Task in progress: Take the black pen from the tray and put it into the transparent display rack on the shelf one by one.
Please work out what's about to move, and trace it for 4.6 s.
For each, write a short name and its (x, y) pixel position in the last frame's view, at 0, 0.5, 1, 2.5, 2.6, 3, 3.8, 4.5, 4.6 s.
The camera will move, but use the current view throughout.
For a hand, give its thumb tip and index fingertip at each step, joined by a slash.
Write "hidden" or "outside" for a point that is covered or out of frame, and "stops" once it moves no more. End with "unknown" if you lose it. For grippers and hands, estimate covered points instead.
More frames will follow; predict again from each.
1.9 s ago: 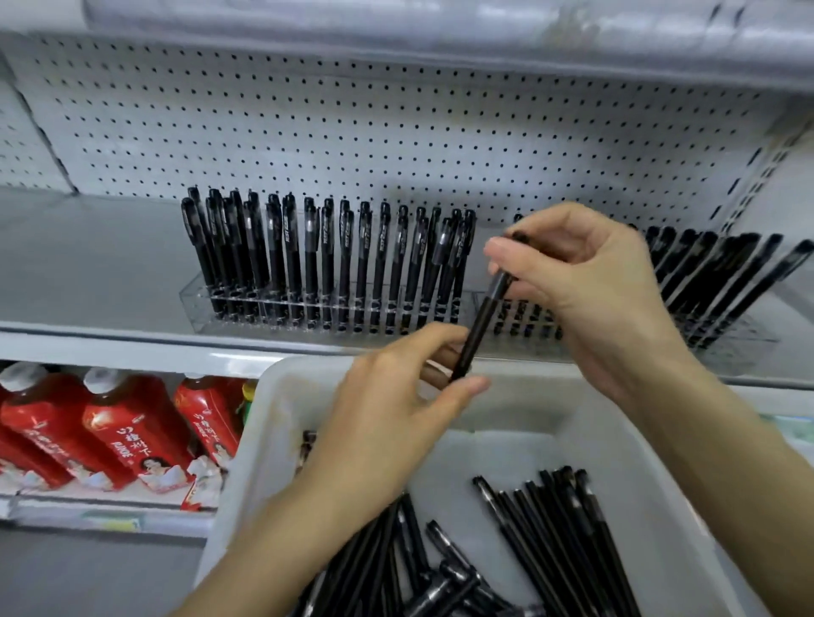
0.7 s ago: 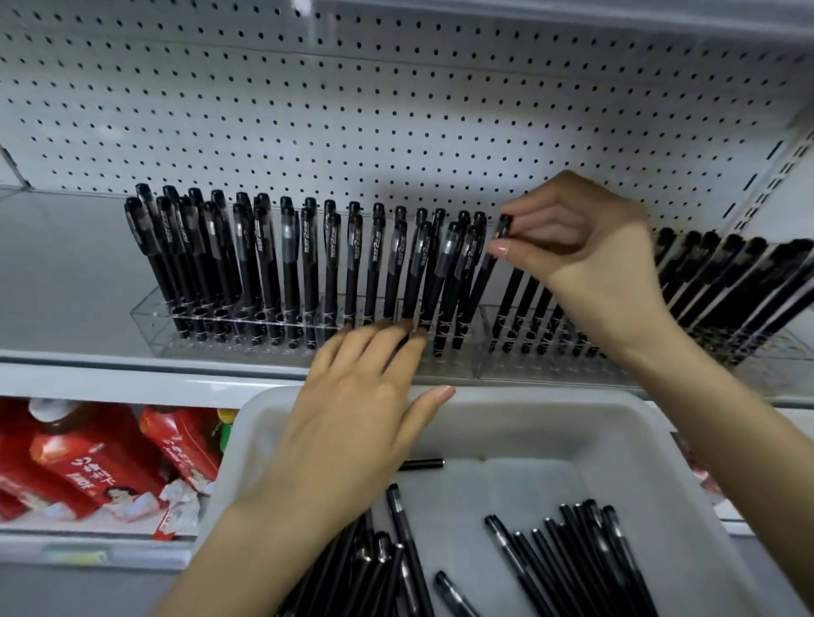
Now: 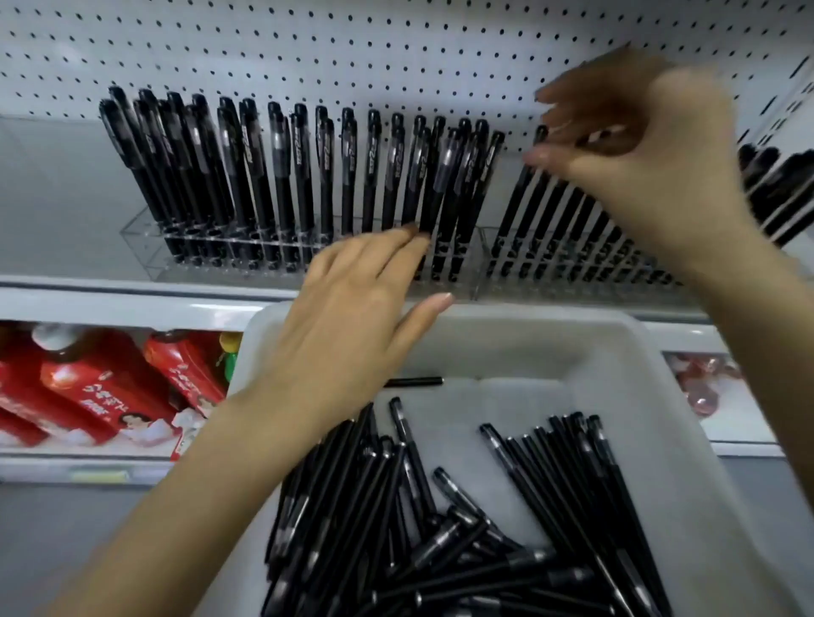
black pen: hidden hidden hidden (589, 362) (582, 328) (576, 265) (580, 171) (522, 214) (522, 213)
left hand: (446, 291)/(419, 242) (430, 343)/(405, 299) (437, 339)/(410, 296) (595, 383)/(561, 332) (633, 394)/(604, 346) (572, 319)/(593, 296) (511, 316)/(475, 277) (516, 316)/(478, 272) (518, 311)/(479, 269)
right hand: (521, 149)/(539, 94) (547, 458)/(562, 387) (506, 468)/(500, 397) (585, 315)/(601, 268) (575, 278)/(607, 223) (607, 203)/(648, 136) (595, 137)/(659, 92) (537, 164)/(542, 137) (537, 162)/(543, 131)

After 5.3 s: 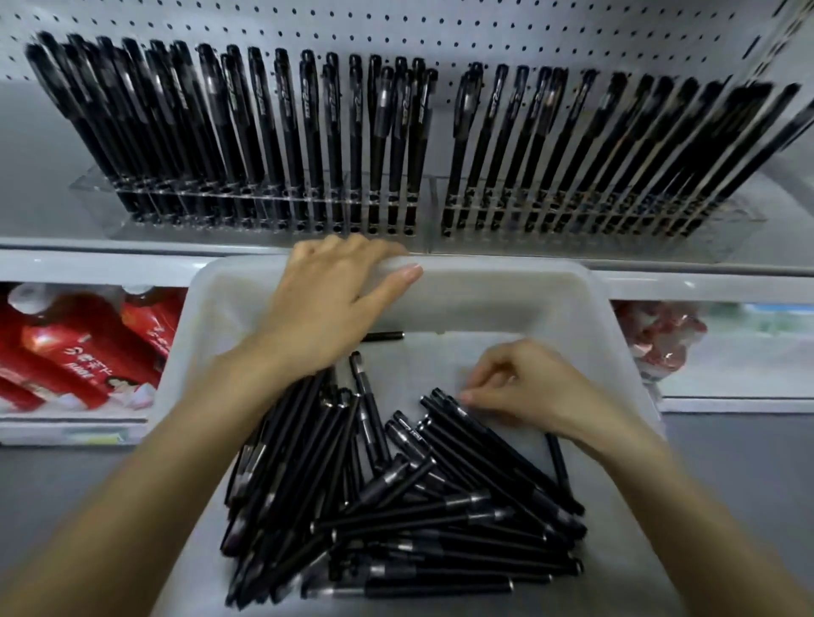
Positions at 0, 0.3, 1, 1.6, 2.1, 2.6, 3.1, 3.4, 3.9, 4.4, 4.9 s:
black pen: (505, 452) (516, 454) (465, 252) (528, 101) (513, 110) (487, 156) stops
black pen: hidden hidden hidden hidden hidden hidden hidden (498, 458) (502, 459) (469, 373) (508, 185)
left hand: (416, 265)/(410, 247) (419, 265)/(413, 245) (476, 218)/(478, 223) (467, 217)/(444, 199) (453, 256)/(424, 216) (452, 259)/(424, 214) (448, 255)/(431, 207) (425, 287)/(397, 248) (429, 287)/(401, 246) (419, 260)/(415, 233) (518, 215)/(513, 228)
right hand: (450, 406)/(469, 400) (451, 420)/(468, 411) (494, 200)/(496, 184) (557, 38)/outside (529, 67)/(571, 15) (497, 103)/(512, 79) (491, 202)/(502, 187) (432, 398)/(451, 379) (433, 425)/(453, 411) (449, 325)/(453, 295) (542, 121)/(544, 73)

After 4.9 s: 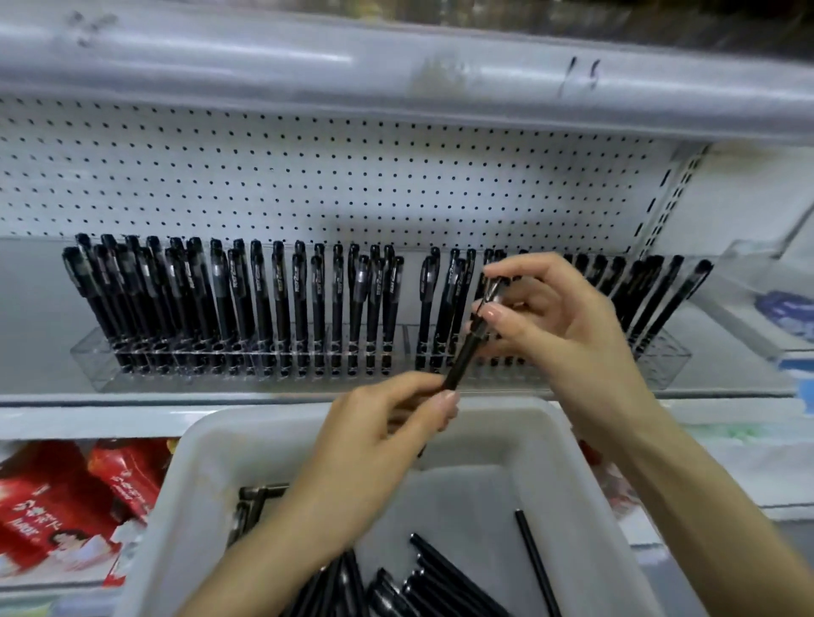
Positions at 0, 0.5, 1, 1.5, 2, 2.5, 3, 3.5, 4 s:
black pen: (463, 360) (487, 298) (484, 289) (465, 315) stops
black pen: hidden hidden hidden hidden (480, 613) outside (476, 603) (484, 499) (459, 421)
left hand: (472, 391)/(471, 393) (456, 371)/(446, 354) (442, 400)/(412, 371) (440, 404)/(412, 367) (415, 403)/(392, 352) (383, 430)/(365, 388) (382, 428)/(371, 388) (417, 448)/(424, 450) (388, 432)/(395, 425)
right hand: (484, 312)/(481, 277) (507, 258)/(536, 212) (491, 262)/(518, 231) (471, 278)/(477, 258) (463, 371)/(473, 346) (421, 603)/(441, 566) (419, 578)/(437, 566) (425, 480)/(428, 475) (519, 415)/(509, 405)

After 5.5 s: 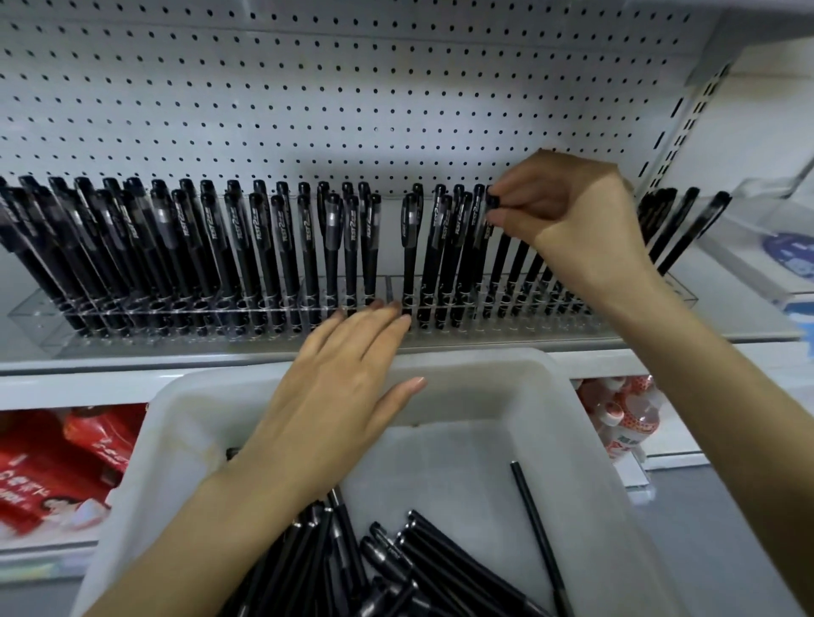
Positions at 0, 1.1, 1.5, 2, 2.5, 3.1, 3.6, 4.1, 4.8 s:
black pen: (483, 565) (497, 585) (468, 496) (447, 412) (522, 262) (526, 220) (496, 261) stops
left hand: (423, 376)/(403, 321) (379, 394)/(380, 353) (410, 430)/(420, 422) (357, 409)/(368, 398) (423, 366)/(424, 348) (425, 385)/(396, 323) (421, 387)/(396, 321) (429, 387)/(406, 304) (427, 454)/(400, 353)
right hand: (486, 215)/(489, 191) (437, 543)/(455, 551) (423, 448)/(420, 460) (506, 420)/(501, 408) (595, 180)/(606, 158) (540, 166)/(582, 148) (498, 218)/(516, 199) (519, 252)/(535, 230) (430, 588)/(445, 549)

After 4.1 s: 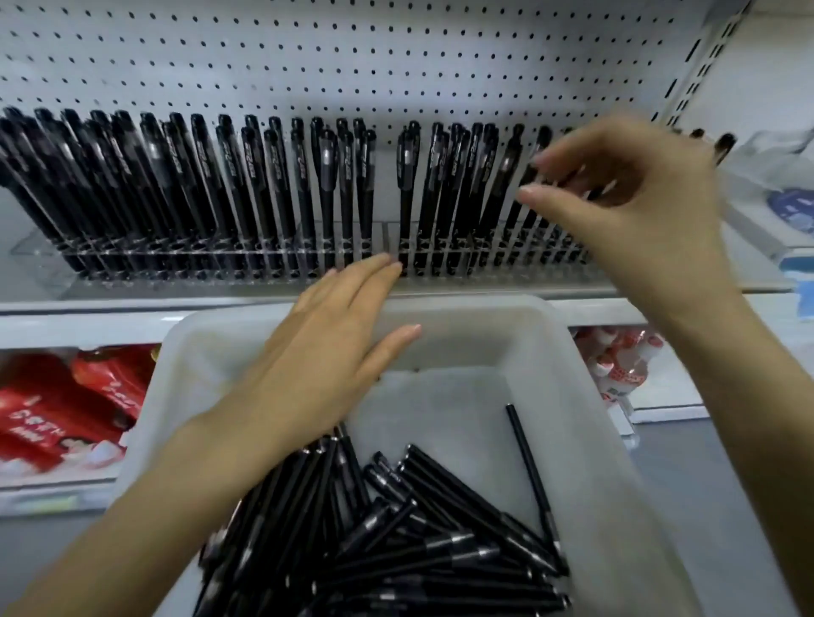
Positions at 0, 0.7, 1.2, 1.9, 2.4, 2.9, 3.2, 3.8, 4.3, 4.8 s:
black pen: (477, 497) (475, 513) (468, 500) (453, 371) (449, 312) (448, 267) (515, 220) (581, 150) (527, 192) (515, 204)
left hand: (422, 323)/(401, 246) (419, 384)/(395, 295) (399, 364)/(407, 320) (379, 353)/(388, 345) (384, 368)/(372, 363) (426, 349)/(386, 345) (458, 314)/(411, 317) (444, 314)/(407, 264) (432, 318)/(399, 272) (430, 310)/(400, 269)
right hand: (514, 186)/(531, 164) (422, 510)/(436, 478) (415, 495)/(441, 477) (428, 375)/(440, 372) (487, 271)/(490, 262) (470, 213)/(514, 158) (539, 177)/(590, 117) (587, 116)/(661, 56) (524, 169)/(551, 118) (512, 189)/(526, 135)

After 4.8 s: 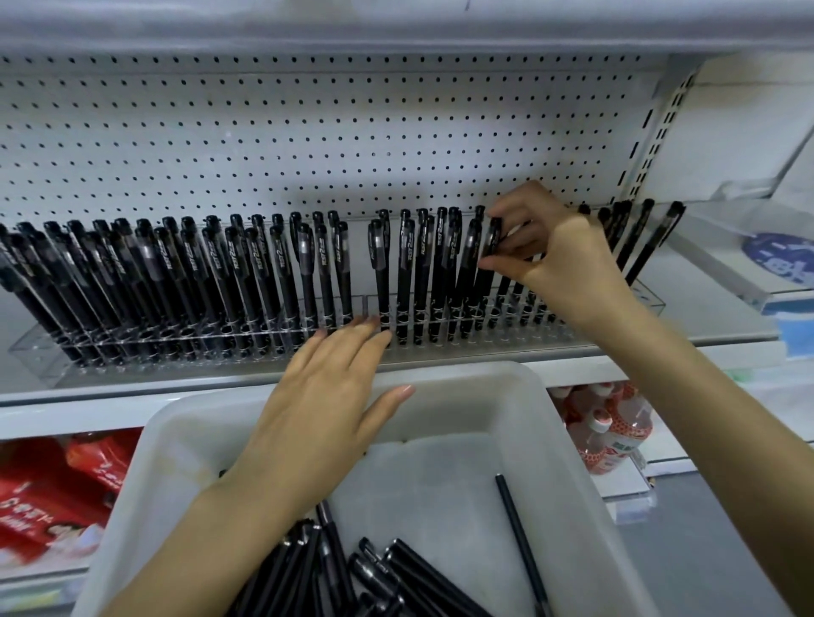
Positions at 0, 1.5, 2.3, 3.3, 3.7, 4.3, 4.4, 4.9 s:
black pen: (455, 590) outside (452, 497) (469, 380) (569, 227) (522, 250) (511, 265) (503, 264)
left hand: (406, 383)/(380, 340) (365, 424)/(343, 366) (399, 434)/(401, 447) (391, 406)/(405, 415) (409, 366)/(389, 333) (410, 368)/(387, 337) (412, 368)/(388, 337) (419, 362)/(393, 334)
right hand: (479, 262)/(486, 215) (421, 574)/(428, 580) (419, 454)/(416, 463) (534, 327)/(517, 306) (594, 181)/(621, 144) (524, 222)/(549, 192) (516, 229)/(535, 203) (502, 232)/(515, 201)

